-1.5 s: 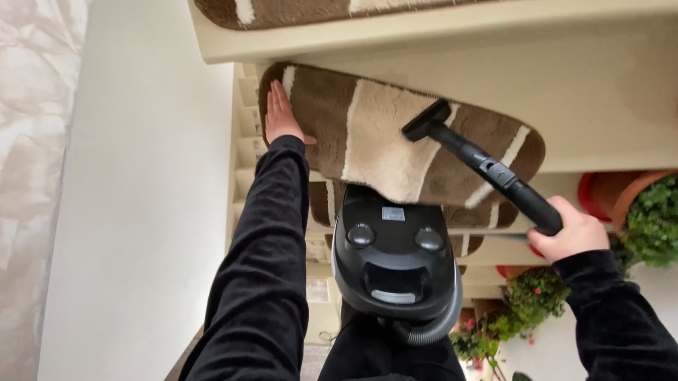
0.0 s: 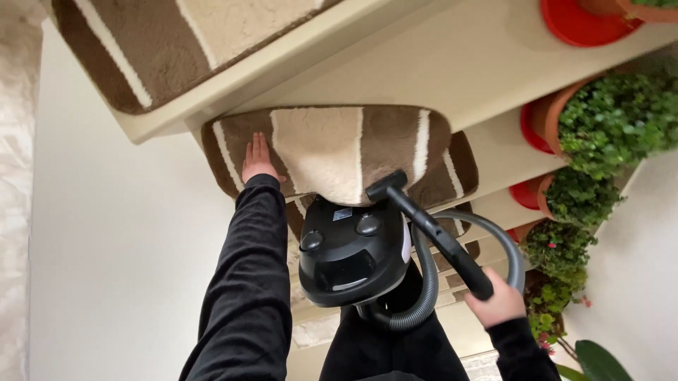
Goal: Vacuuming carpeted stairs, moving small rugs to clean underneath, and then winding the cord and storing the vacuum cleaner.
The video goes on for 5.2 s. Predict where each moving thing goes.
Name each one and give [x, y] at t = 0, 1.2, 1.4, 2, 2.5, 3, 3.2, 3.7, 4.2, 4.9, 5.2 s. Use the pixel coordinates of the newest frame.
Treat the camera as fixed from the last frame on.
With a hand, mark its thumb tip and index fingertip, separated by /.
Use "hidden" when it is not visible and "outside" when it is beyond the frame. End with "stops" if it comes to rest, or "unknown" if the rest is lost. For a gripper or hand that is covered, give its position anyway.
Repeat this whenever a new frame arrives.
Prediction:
black vacuum wand with nozzle and hose: [432, 231] [464, 282] [470, 293] [572, 271] [526, 252] [549, 209] [558, 162] [584, 82] [604, 17] outside outside
brown and beige striped stair mat: [321, 153] [208, 111] outside outside stops
leafy plant in terracotta pot with red saucer: [599, 119] [599, 119] [599, 119] [599, 119] outside outside [486, 35] [457, 71] stops
left hand: [285, 181]/[258, 133] [157, 109]/[142, 53] unknown

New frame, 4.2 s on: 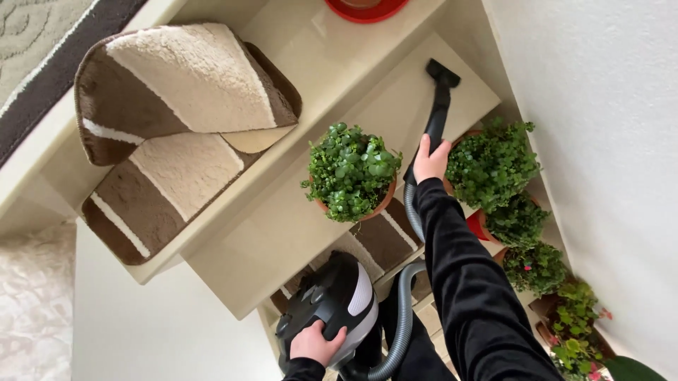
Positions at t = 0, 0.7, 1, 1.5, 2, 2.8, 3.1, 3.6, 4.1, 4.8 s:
black vacuum wand with nozzle and hose: [438, 114] [428, 75] [436, 99] [427, 141] [429, 200] [448, 164] [439, 146] [427, 260] [436, 251] [440, 270]
left hand: [344, 328]/[325, 337] [348, 329]/[326, 338] [347, 329]/[327, 340] [345, 331]/[325, 338] [347, 331]/[325, 344] [349, 335]/[326, 346] [350, 335]/[328, 348] [349, 330]/[328, 338] [353, 332]/[332, 343] [337, 304]/[325, 314]
right hand: [427, 135]/[434, 142] [433, 47]/[438, 57] [431, 103]/[445, 107] [425, 150]/[429, 149] [429, 217]/[439, 210] [443, 184]/[450, 183] [430, 161]/[434, 163] [418, 304]/[423, 297] [431, 257]/[429, 261] [424, 299]/[433, 296]

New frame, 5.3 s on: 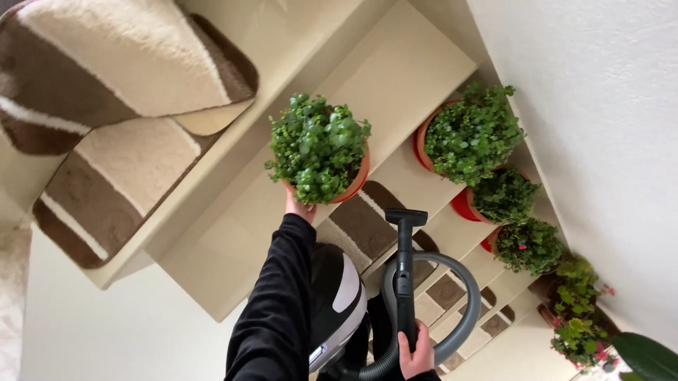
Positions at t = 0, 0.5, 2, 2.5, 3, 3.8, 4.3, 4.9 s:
black vacuum wand with nozzle and hose: [405, 280] [390, 280] [390, 274] [390, 276] [390, 277] [402, 274] stops
brown and beige striped stair mat: [114, 64] [114, 64] [114, 64] [132, 61] [210, 145] [242, 222] [265, 208] [256, 214]
leafy plant in terracotta pot with red saucer: [321, 150] [364, 104] [412, 33] stops
left hand: [289, 174]/[311, 184] [328, 137]/[345, 158] [246, 206]/[247, 199] [53, 114]/[49, 118] [260, 159]/[257, 147] [124, 218]/[134, 219] [224, 268]/[218, 275] [219, 279]/[189, 288]
right hand: [401, 332]/[414, 318] [388, 328]/[401, 319] [391, 321]/[406, 307] unknown

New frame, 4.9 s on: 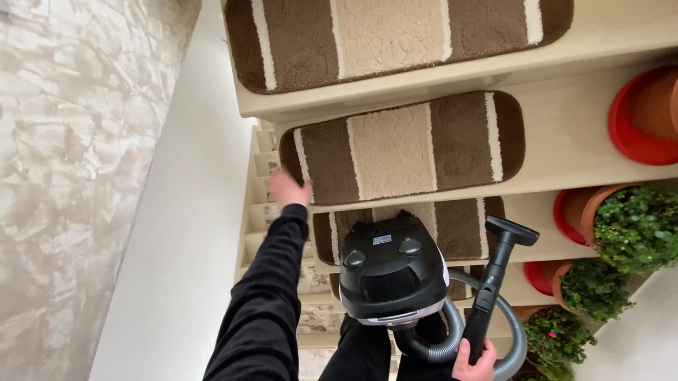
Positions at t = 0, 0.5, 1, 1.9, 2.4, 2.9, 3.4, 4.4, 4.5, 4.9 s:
black vacuum wand with nozzle and hose: [488, 291] [488, 291] [493, 270] [431, 114] outside [490, 89] outside [601, 69] [582, 71] outside
brown and beige striped stair mat: [390, 30] [390, 30] [390, 30] outside [381, 18] [378, 42] [386, 9] outside outside outside
left hand: [313, 180]/[280, 168] [401, 204]/[400, 158] [383, 178]/[376, 167] [353, 46]/[350, 16] [372, 105]/[351, 34] [363, 106]/[344, 38] [372, 95]/[347, 22] [473, 7]/outside [491, 7]/outside [488, 49]/outside
right hand: [465, 337]/[482, 340] [459, 345]/[478, 343] [474, 329]/[497, 316] [447, 177]/[454, 140] [490, 48]/[507, 5] [523, 147]/[529, 110] outside [598, 136]/[618, 102] [570, 138]/[594, 102] outside

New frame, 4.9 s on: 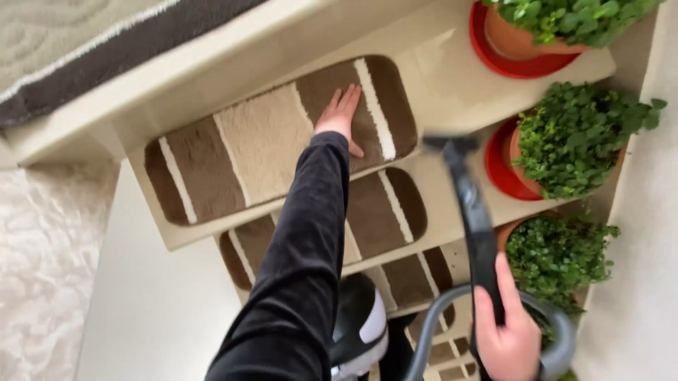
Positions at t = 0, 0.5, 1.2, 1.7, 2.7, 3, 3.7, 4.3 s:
black vacuum wand with nozzle and hose: [478, 228] [408, 157] [461, 224] [462, 287] [254, 238] [267, 243] [169, 352] [227, 234]
brown and beige striped stair mat: [270, 143] [272, 149] [268, 146] [269, 151] [281, 146] [288, 149] [289, 153] [266, 173]
left hand: [360, 158]/[357, 87] [361, 159]/[355, 94] [364, 160]/[356, 86] [346, 187]/[331, 164] [281, 316]/[275, 309] [285, 294]/[280, 301] outside [243, 287]/[245, 286]
right hand: [481, 292]/[502, 259] [419, 208]/[424, 174] [476, 336]/[496, 297] outside/[488, 358] [327, 172]/[341, 140] [333, 177]/[348, 143] [340, 180]/[347, 149] [275, 210]/[296, 146]

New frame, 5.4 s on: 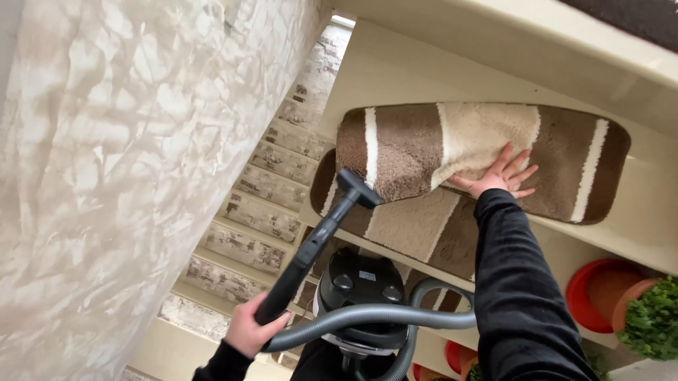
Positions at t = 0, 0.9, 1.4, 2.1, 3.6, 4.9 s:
black vacuum wand with nozzle and hose: [312, 246] [392, 164] [326, 200] [364, 269] [415, 240] [473, 211]
brown and beige striped stair mat: [484, 148] [485, 147] [483, 150] [479, 148] [464, 130] [472, 136]
left hand: [289, 316]/[285, 300] [376, 222]/[362, 221] [312, 253]/[306, 253] [358, 363]/[352, 359] [408, 126]/[404, 111] [445, 156]/[452, 85]
right hand: [446, 181]/[514, 144] [449, 179]/[511, 146] [450, 181]/[516, 144] [454, 175]/[512, 140] [403, 309]/[426, 276] [451, 267]/[478, 244]

